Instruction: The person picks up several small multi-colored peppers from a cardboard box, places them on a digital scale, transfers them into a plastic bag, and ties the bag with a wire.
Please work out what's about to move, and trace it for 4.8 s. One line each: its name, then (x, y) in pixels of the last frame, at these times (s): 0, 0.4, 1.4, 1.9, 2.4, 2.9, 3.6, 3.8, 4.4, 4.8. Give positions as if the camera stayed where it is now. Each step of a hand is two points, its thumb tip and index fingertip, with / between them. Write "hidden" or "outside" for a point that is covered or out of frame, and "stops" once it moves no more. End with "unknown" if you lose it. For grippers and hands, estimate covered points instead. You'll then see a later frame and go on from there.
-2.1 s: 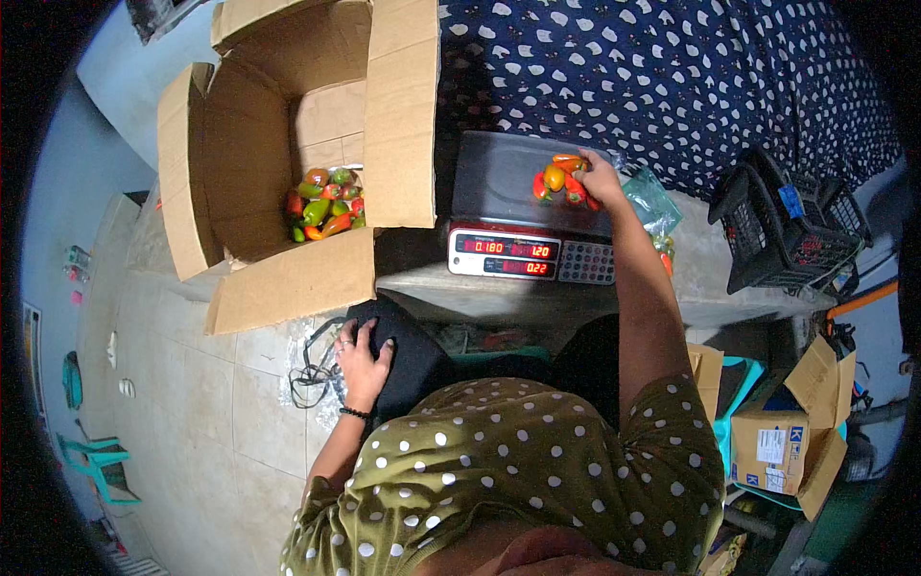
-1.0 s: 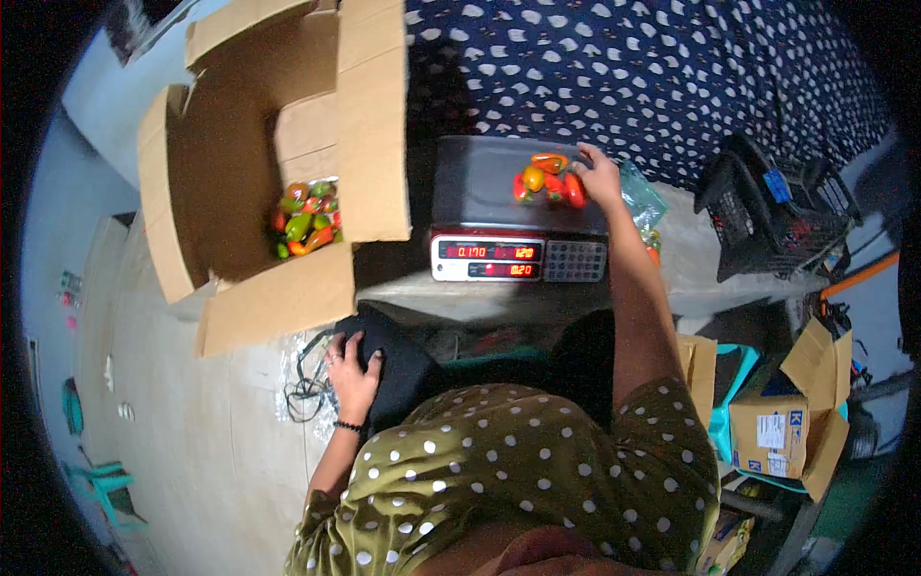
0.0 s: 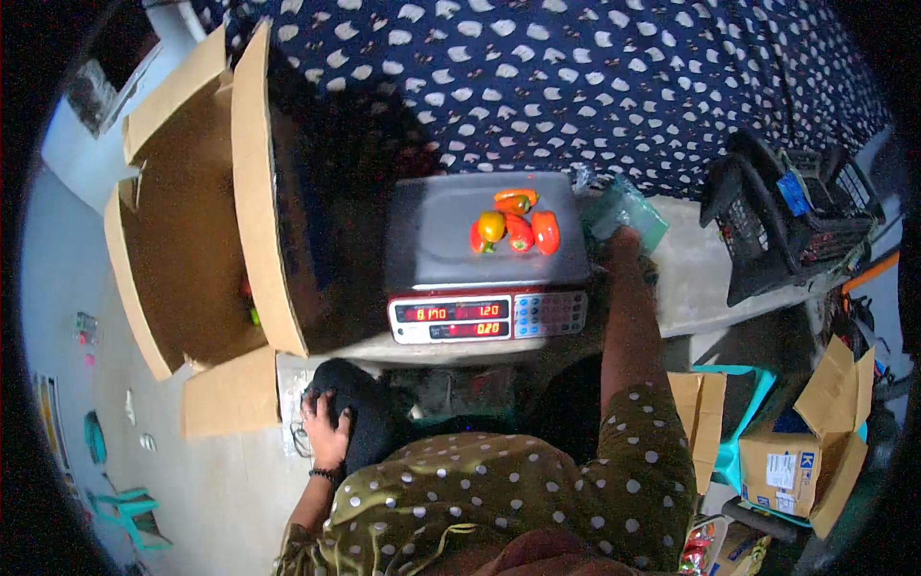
clear plastic bag: hidden hidden hidden hidden (615, 176) (463, 394) (463, 414) (452, 442) (364, 447) (383, 433)
left hand: (345, 415)/(328, 395) (345, 415)/(331, 395) (349, 410)/(335, 391) (349, 412)/(335, 394) (384, 401)/(370, 374) (435, 351)/(444, 344) (330, 361)/(403, 372) (377, 400)/(391, 394) (274, 439)/(292, 433) (305, 424)/(292, 413)
right hand: (612, 235)/(610, 236) (616, 232)/(617, 233) (605, 236)/(610, 239) (616, 213)/(616, 216) (679, 134)/(667, 133) (496, 309)/(448, 298) (506, 363)/(502, 358) (470, 419)/(469, 402) (577, 413)/(479, 386) (490, 409)/(481, 406)

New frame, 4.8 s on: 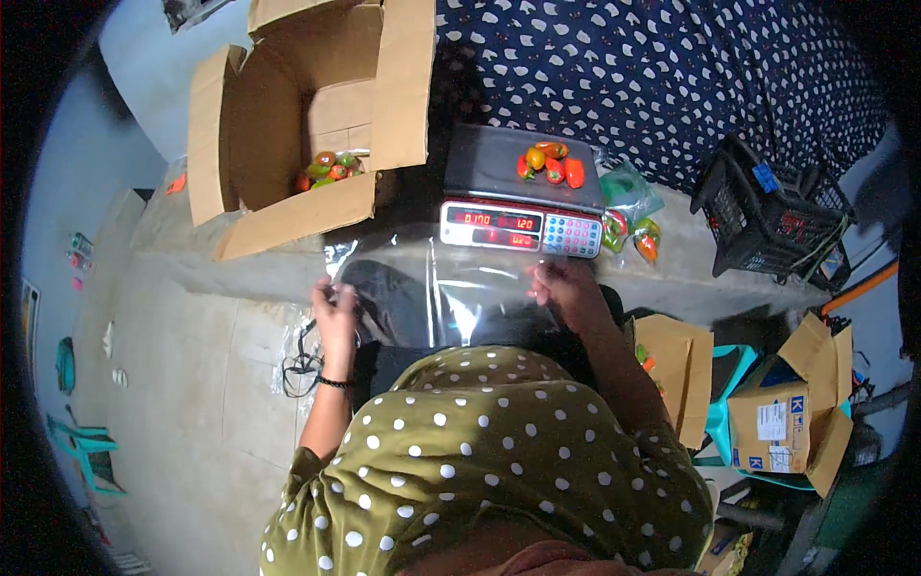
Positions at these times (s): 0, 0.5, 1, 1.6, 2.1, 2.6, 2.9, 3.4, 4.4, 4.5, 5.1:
clear plastic bag: (432, 295) (470, 289) (473, 265) (490, 266) (479, 264) (480, 270) (488, 261) (492, 257) (487, 270) stops
left hand: (348, 288)/(333, 281) (504, 230)/(510, 226) (482, 201)/(482, 202) (474, 201)/(483, 226) (427, 164)/(441, 200) (483, 196)/(490, 197) (481, 183)/(481, 192) (470, 184)/(493, 202) (483, 255)/(493, 253) (483, 256)/(493, 253) (484, 258)/(480, 269)
right hand: (538, 271)/(528, 272) (500, 259)/(505, 265) (517, 222)/(506, 221) (476, 193)/(485, 191) (487, 217)/(485, 209) (495, 215)/(500, 220) (501, 199)/(500, 201) (483, 186)/(491, 192) (495, 280)/(498, 261) (495, 278)/(500, 255) (494, 273)/(493, 273)

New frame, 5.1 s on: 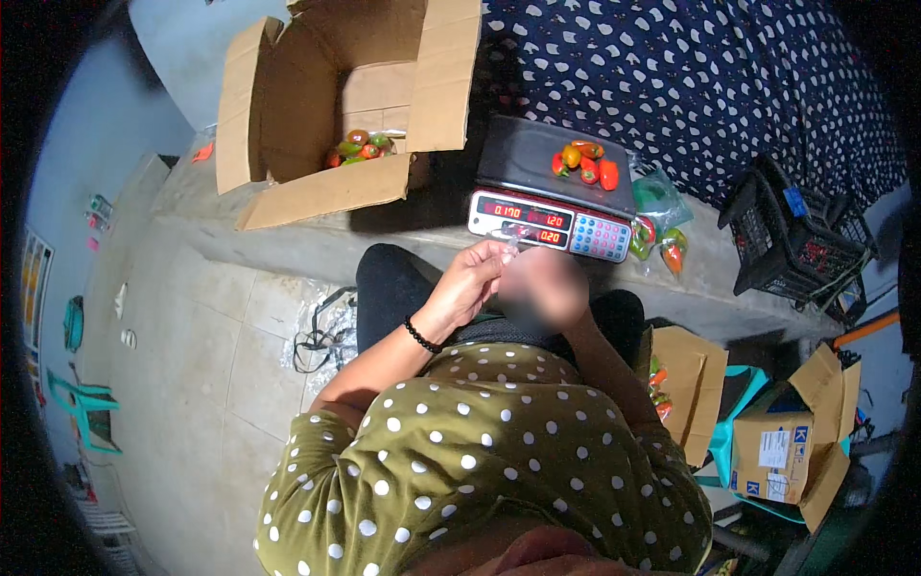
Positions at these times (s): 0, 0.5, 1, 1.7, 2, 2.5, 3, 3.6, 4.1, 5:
clear plastic bag: (509, 259) (512, 271) (517, 272) (512, 271) (511, 262) (522, 265) (514, 271) (515, 271) (512, 275) (527, 268)
left hand: (510, 251)/(506, 262) (499, 255)/(494, 267) (501, 258)/(506, 261) (501, 260)/(505, 269) (499, 261)/(504, 265) (489, 256)/(496, 263) (501, 267)/(506, 274) (496, 268)/(498, 268) (499, 270)/(502, 275) (511, 268)/(503, 260)
right hand: (519, 267)/(518, 267) (517, 268)/(516, 268) (524, 269)/(526, 269) (518, 269)/(516, 273) (519, 273)/(520, 273) (527, 270)/(528, 269) (523, 272)/(522, 274) (532, 265)/(530, 265) (519, 272)/(518, 274) (539, 257)/(532, 250)

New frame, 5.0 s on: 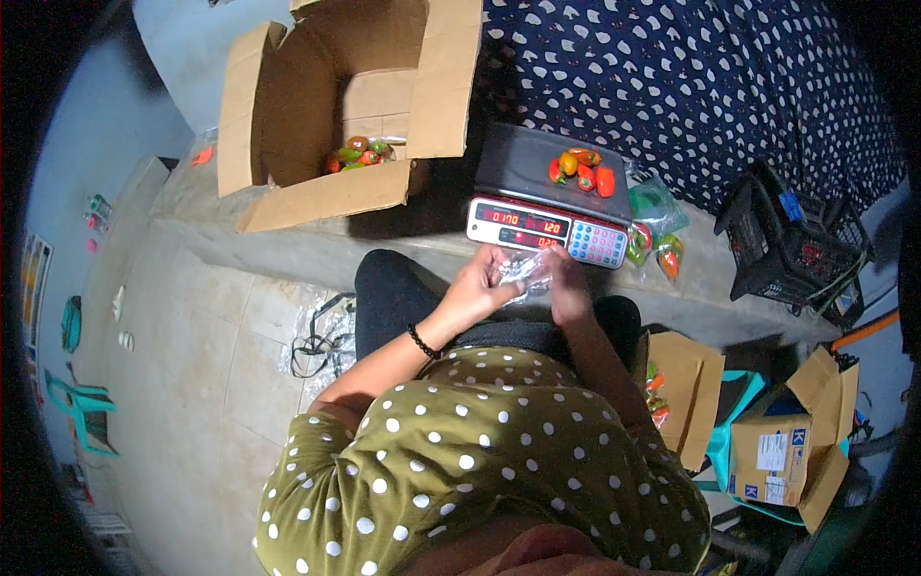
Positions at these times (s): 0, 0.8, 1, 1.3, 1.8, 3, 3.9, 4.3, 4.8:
clear plastic bag: (524, 274) (519, 255) (515, 264) (503, 273) (518, 232) (532, 180) (519, 175) (521, 166) (512, 171)
large red pepper: (604, 181) (604, 181) (604, 181) (604, 181) (604, 181) (614, 179) (518, 164) (523, 161) (515, 161)
long orange pepper: (584, 156) (584, 156) (584, 156) (584, 156) (584, 156) (584, 156) (584, 156) (582, 160) (552, 142)
left hand: (508, 274)/(501, 266) (494, 262)/(498, 249) (505, 266)/(506, 255) (477, 255)/(476, 247) (503, 252)/(511, 236) (502, 196)/(511, 167) (498, 185)/(501, 153) (495, 173)/(505, 144) (484, 179)/(489, 146)
right hand: (536, 264)/(529, 257) (552, 261)/(561, 232) (530, 269)/(528, 228) (521, 277)/(516, 269) (534, 228)/(524, 201) (606, 190)/(615, 171) (551, 167)/(546, 152) (584, 172)/(571, 158) (559, 155)/(546, 138)

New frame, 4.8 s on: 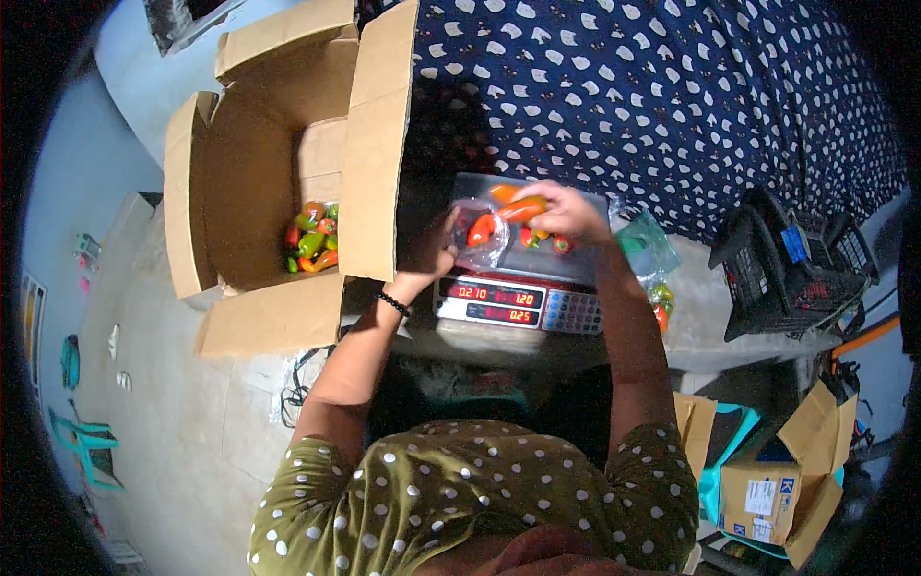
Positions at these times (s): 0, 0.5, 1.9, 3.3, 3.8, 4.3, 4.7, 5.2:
clear plastic bag: (479, 236) (460, 241) (461, 227) (468, 239) (465, 235) (471, 231) (451, 241) (490, 205)
round red pepper: (560, 242) (560, 242) (560, 242) (457, 226) hidden hidden hidden hidden
small red pepper: (527, 238) (527, 238) (527, 238) (527, 238) (527, 238) (527, 238) (527, 238) (546, 195)
left hand: (449, 247)/(453, 209) (450, 239)/(458, 200) (437, 213)/(450, 176) (439, 229)/(452, 195) (435, 221)/(451, 186) (428, 234)/(450, 200) (441, 224)/(456, 183) (466, 197)/(472, 153)
right hand: (529, 225)/(514, 203) (456, 248)/(460, 231) (458, 225)/(456, 211) (469, 226)/(459, 208) (483, 226)/(476, 221) (543, 229)/(541, 204) (461, 224)/(453, 214) (534, 209)/(540, 189)

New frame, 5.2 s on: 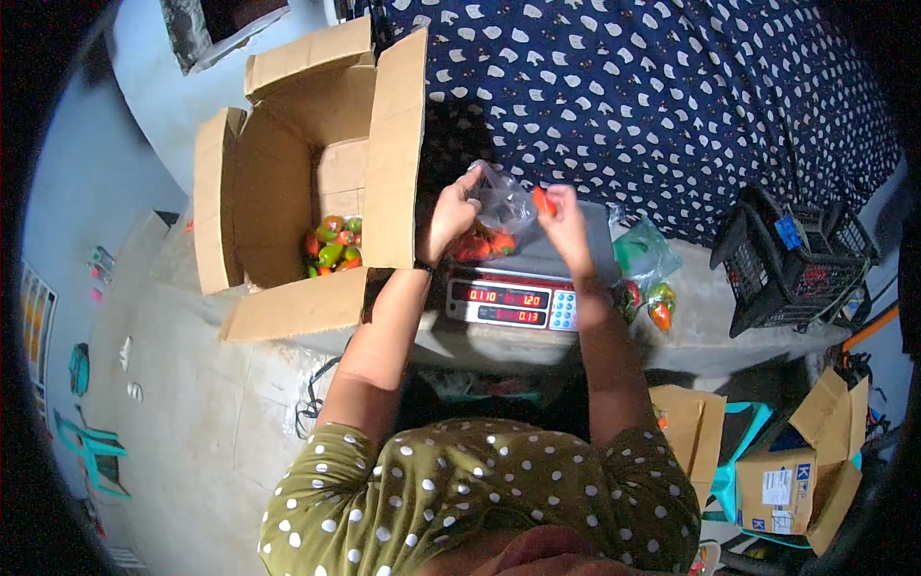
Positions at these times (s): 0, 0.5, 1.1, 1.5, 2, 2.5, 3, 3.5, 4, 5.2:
clear plastic bag: (492, 213) (481, 211) (515, 253) (509, 354) (413, 519) (407, 575) (401, 521) (396, 494) (460, 349) (396, 290)
large red pepper: hidden hidden (493, 313) (465, 431) (391, 572) outside outside (411, 501) (420, 450) (434, 383)
round red pepper: hidden hidden (538, 285) (531, 427) (458, 539) outside (469, 560) hidden hidden hidden
yellow pepper: hidden hidden (481, 393) outside outside (454, 549) outside outside hidden hidden
left hand: (470, 207)/(474, 167) (464, 219)/(475, 177) (477, 192)/(491, 184) (469, 292)/(444, 271) outside/(338, 502) unknown
right hand: (533, 215)/(538, 197) (466, 239)/(468, 233) (565, 191)/(557, 184) (543, 229)/(570, 220) (502, 483)/(524, 399) outside/(334, 371) outside/(317, 541) (287, 464)/(275, 452) (459, 393)/(438, 319) (449, 404)/(460, 314)

